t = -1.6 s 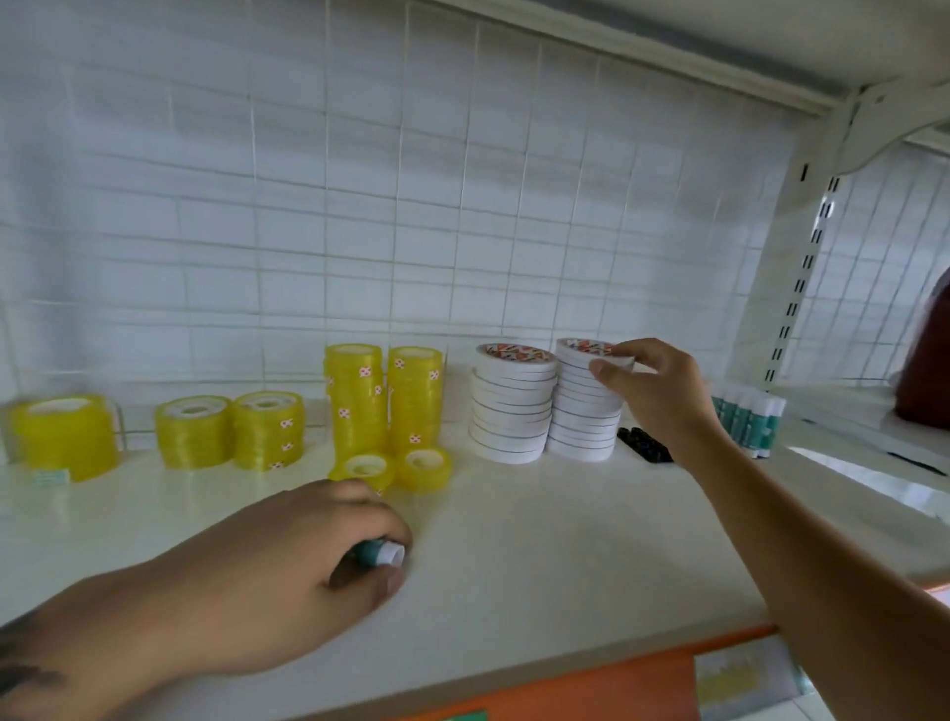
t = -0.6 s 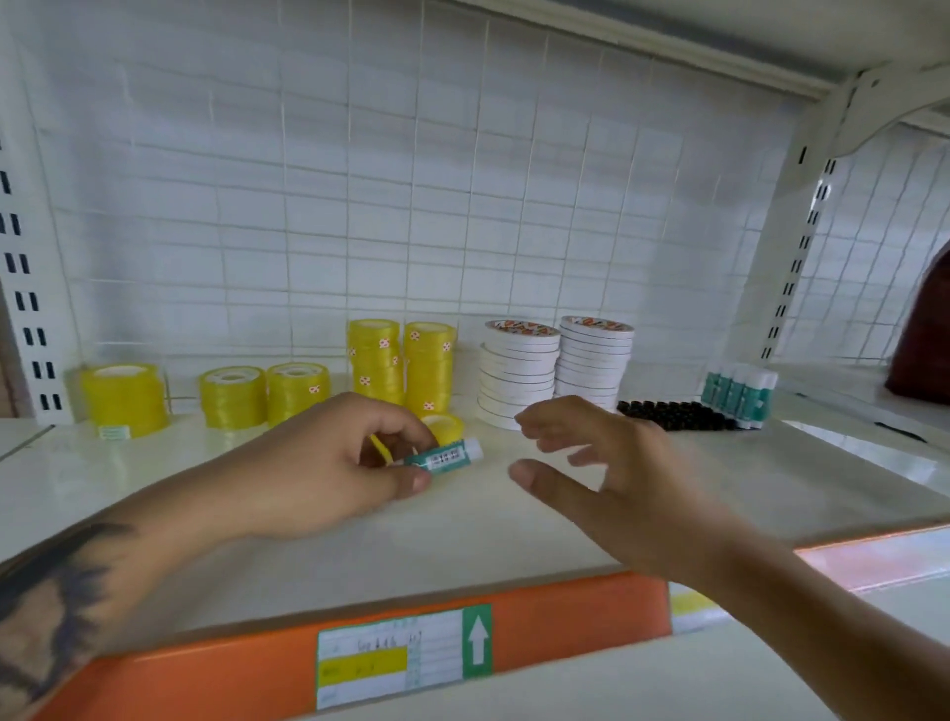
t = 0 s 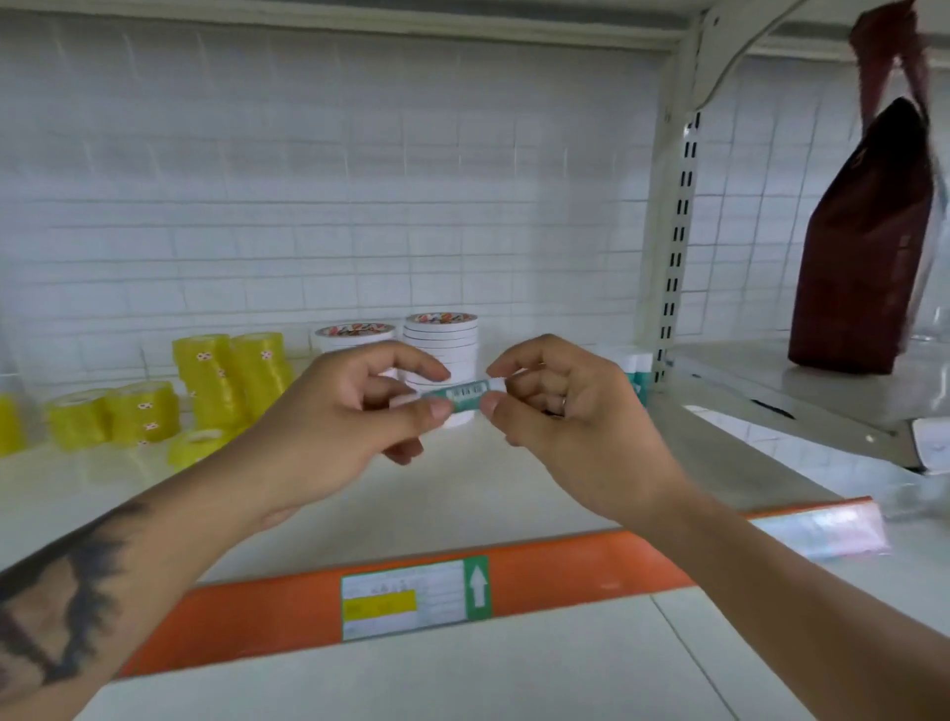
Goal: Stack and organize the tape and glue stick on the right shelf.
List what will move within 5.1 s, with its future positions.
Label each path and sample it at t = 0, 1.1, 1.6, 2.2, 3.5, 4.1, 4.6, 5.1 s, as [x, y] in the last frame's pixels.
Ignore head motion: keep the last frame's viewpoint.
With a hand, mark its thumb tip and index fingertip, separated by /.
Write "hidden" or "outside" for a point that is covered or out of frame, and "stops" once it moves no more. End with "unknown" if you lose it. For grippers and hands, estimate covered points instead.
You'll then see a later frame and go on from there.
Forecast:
green and white glue stick: [457, 397] [588, 353] [594, 369] [597, 375] hidden hidden hidden hidden
left hand: [446, 413]/[446, 385] [588, 427]/[563, 392] [589, 432]/[566, 392] [589, 431]/[567, 391] outside/[7, 459] outside outside outside
right hand: [485, 403]/[491, 383] [577, 336]/[583, 325] [584, 339]/[586, 337] [594, 342]/[591, 348] [204, 510]/[210, 456] outside outside outside

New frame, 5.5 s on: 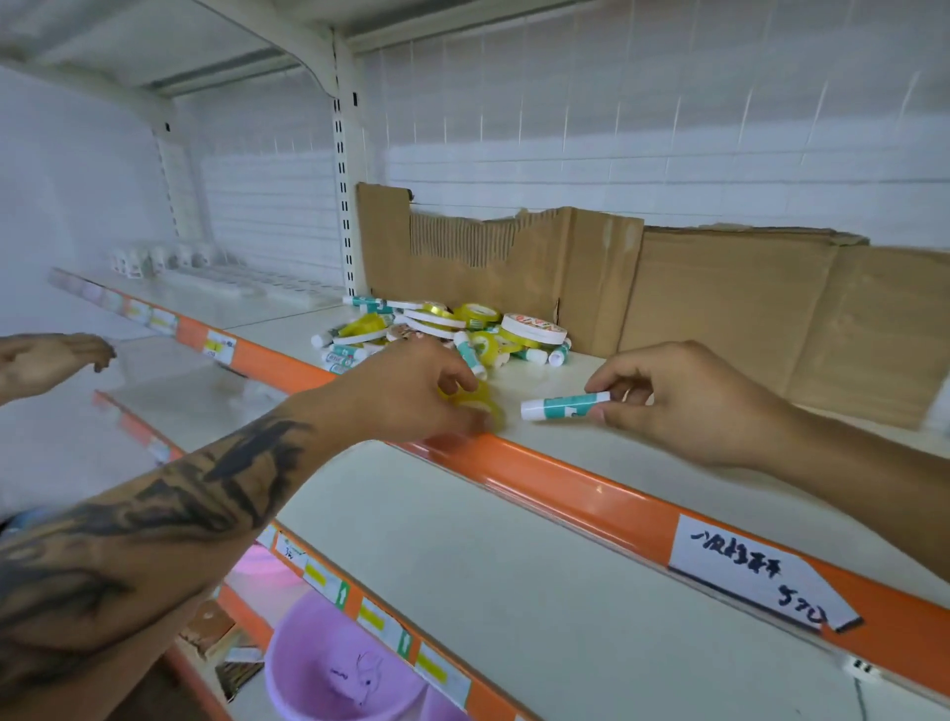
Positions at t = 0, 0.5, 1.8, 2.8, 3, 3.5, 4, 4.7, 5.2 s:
green and white glue stick: [567, 406] [657, 412] hidden hidden hidden hidden hidden hidden hidden
small yellow tape roll: [472, 406] [520, 417] hidden hidden hidden hidden hidden hidden hidden
left hand: [494, 417]/[483, 385] [522, 426]/[539, 388] unknown
right hand: [590, 411]/[587, 396] [689, 423]/[683, 411] unknown

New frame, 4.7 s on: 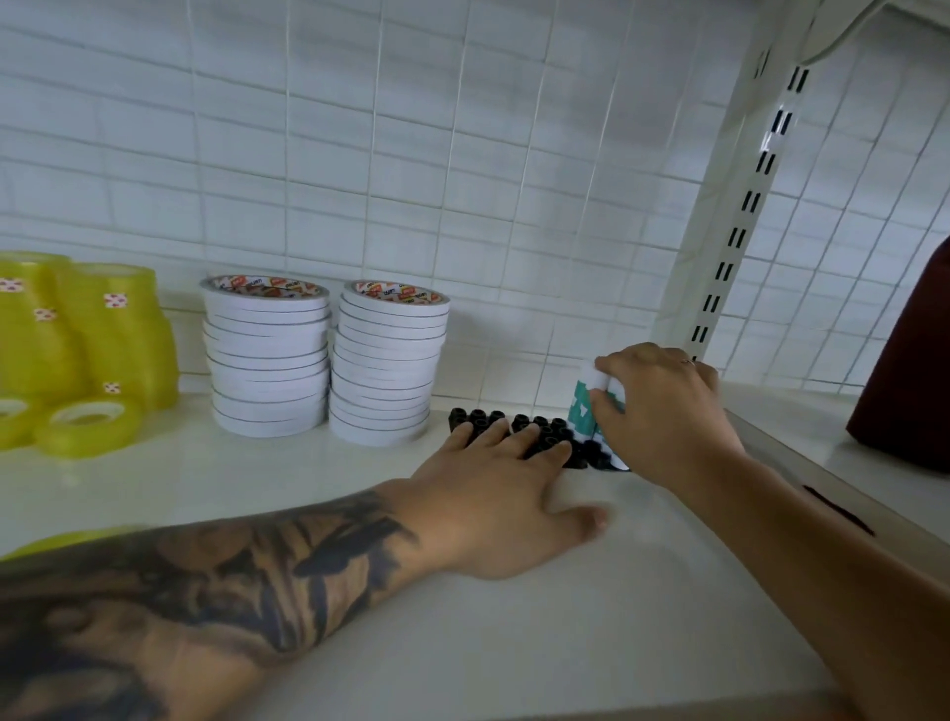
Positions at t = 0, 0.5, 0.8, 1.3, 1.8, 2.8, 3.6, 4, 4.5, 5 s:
small yellow tape roll: [67, 543] [67, 543] [67, 543] [78, 578] outside [70, 409] [37, 415] [62, 424] [69, 418] [63, 411]
small yellow tape roll with sticker: [12, 422] [12, 422] [12, 422] [12, 422] [12, 422] [12, 422] [12, 422] [4, 416] outside outside
left hand: [604, 511]/[574, 431] [600, 506]/[569, 429] [322, 480]/[325, 419] [54, 650]/[57, 549] outside outside outside outside/[46, 391] outside/[63, 383] [2, 457]/[45, 356]
right hand: [601, 386]/[599, 367] [601, 389]/[599, 338] [541, 400]/[524, 342] [209, 536]/[184, 492] outside [53, 430]/[76, 416] outside/[40, 415] [14, 464]/[71, 382] [10, 465]/[78, 382] [24, 464]/[91, 386]

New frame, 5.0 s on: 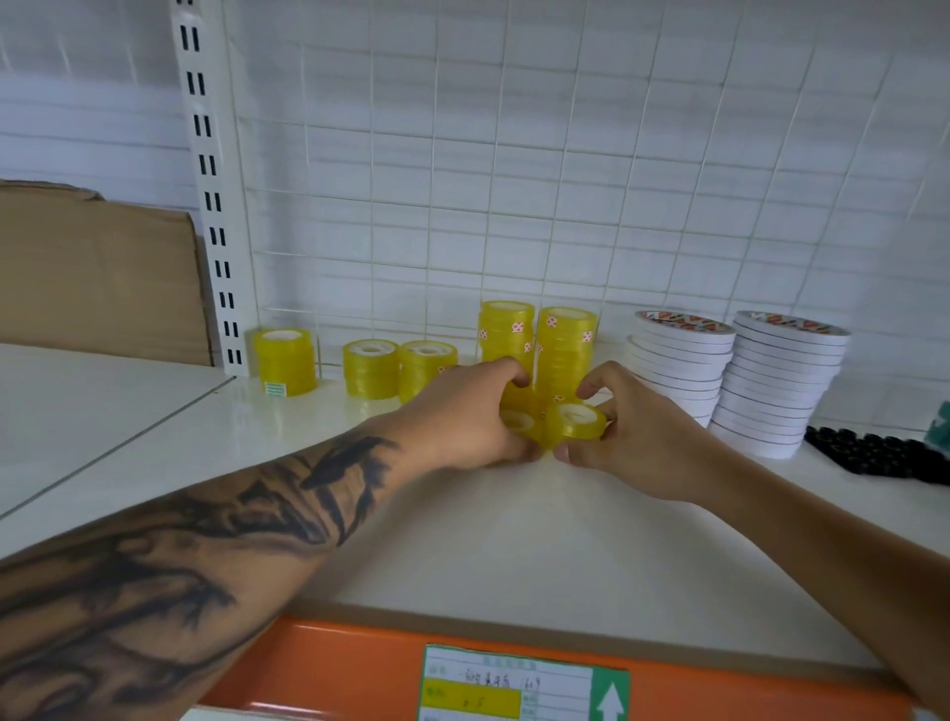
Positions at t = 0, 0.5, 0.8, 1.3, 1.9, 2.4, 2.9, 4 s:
white double-sided tape roll: outside outside outside outside outside outside outside [139, 456]
left hand: [541, 450]/[528, 377] [393, 448]/[379, 373] [61, 459]/[99, 394] outside outside outside outside outside/[14, 399]
right hand: [551, 457]/[578, 400] [513, 505]/[495, 413] [233, 519]/[239, 418] outside outside outside outside [85, 538]/[183, 505]

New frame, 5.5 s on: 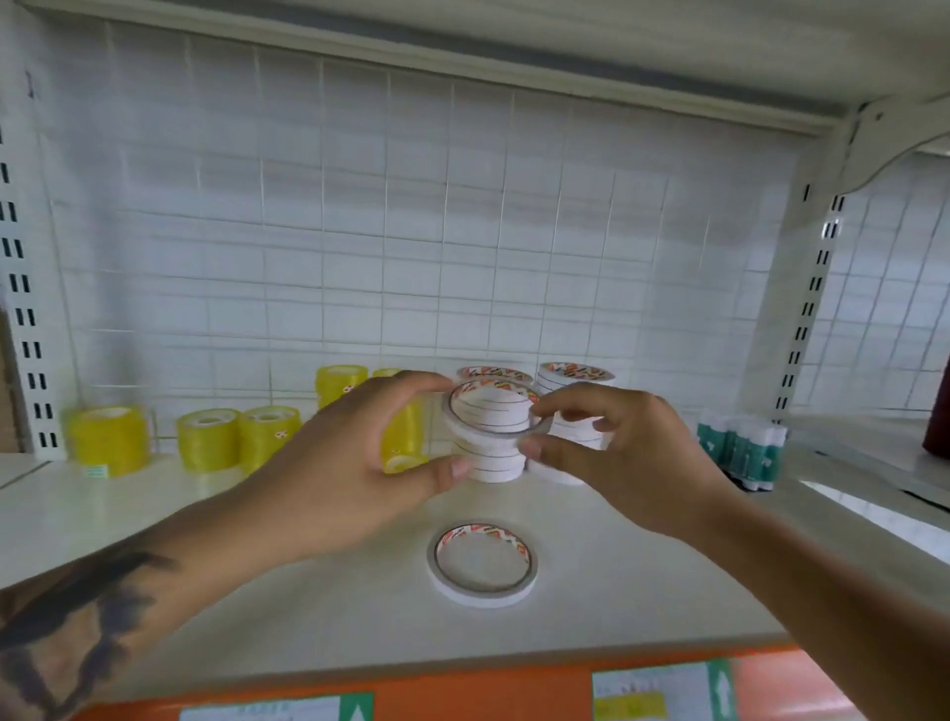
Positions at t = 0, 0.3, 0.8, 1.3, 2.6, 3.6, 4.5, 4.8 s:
white double-sided tape roll: [482, 563] [495, 560] [489, 558] [470, 514] [578, 366] hidden hidden hidden
white double-sided tape roll: [496, 410] [505, 354] [492, 368] stops
left hand: [474, 473]/[466, 388] [525, 627]/[515, 505] [513, 616]/[517, 530] [491, 556]/[465, 484] [524, 602]/[528, 522] outside unknown
right hand: [523, 447]/[529, 414] [516, 367]/[530, 358] [512, 373]/[520, 369] [517, 514]/[506, 482] [586, 371]/[595, 368] outside outside outside

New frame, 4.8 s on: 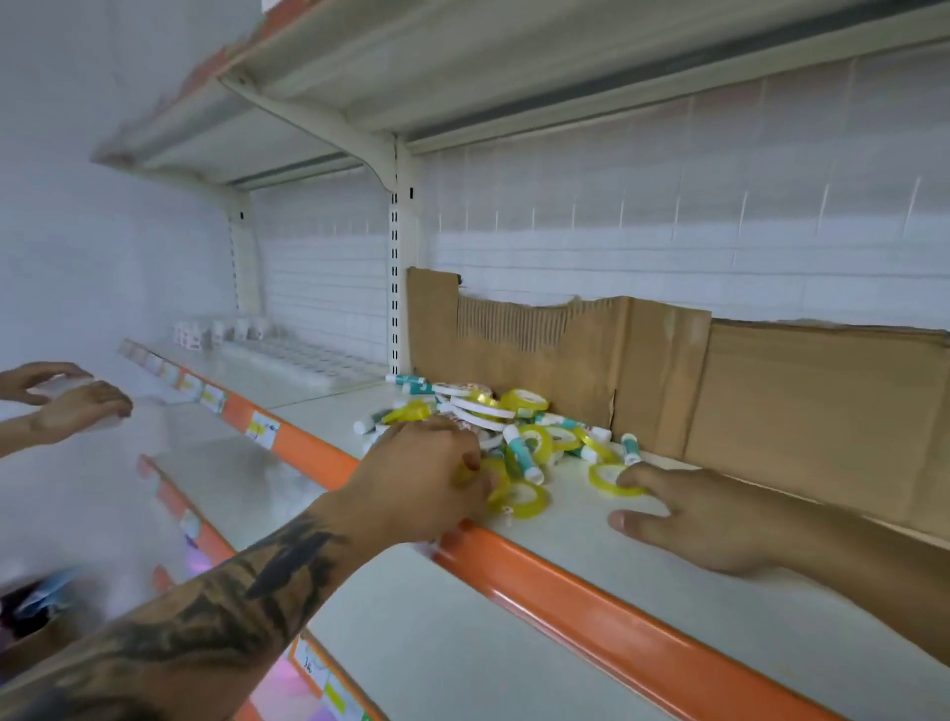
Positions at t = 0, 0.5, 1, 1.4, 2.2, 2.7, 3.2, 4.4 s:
small yellow tape roll: [484, 476] [493, 449] [672, 520] outside hidden hidden hidden hidden
thin yellow tape roll with white core: [616, 479] [632, 504] [898, 612] outside hidden hidden hidden hidden
left hand: [496, 473]/[474, 469] [508, 448]/[496, 456] [707, 537]/[681, 531] outside unknown
right hand: [610, 516]/[609, 482] [625, 524]/[663, 515] [889, 644]/[936, 633] outside unknown

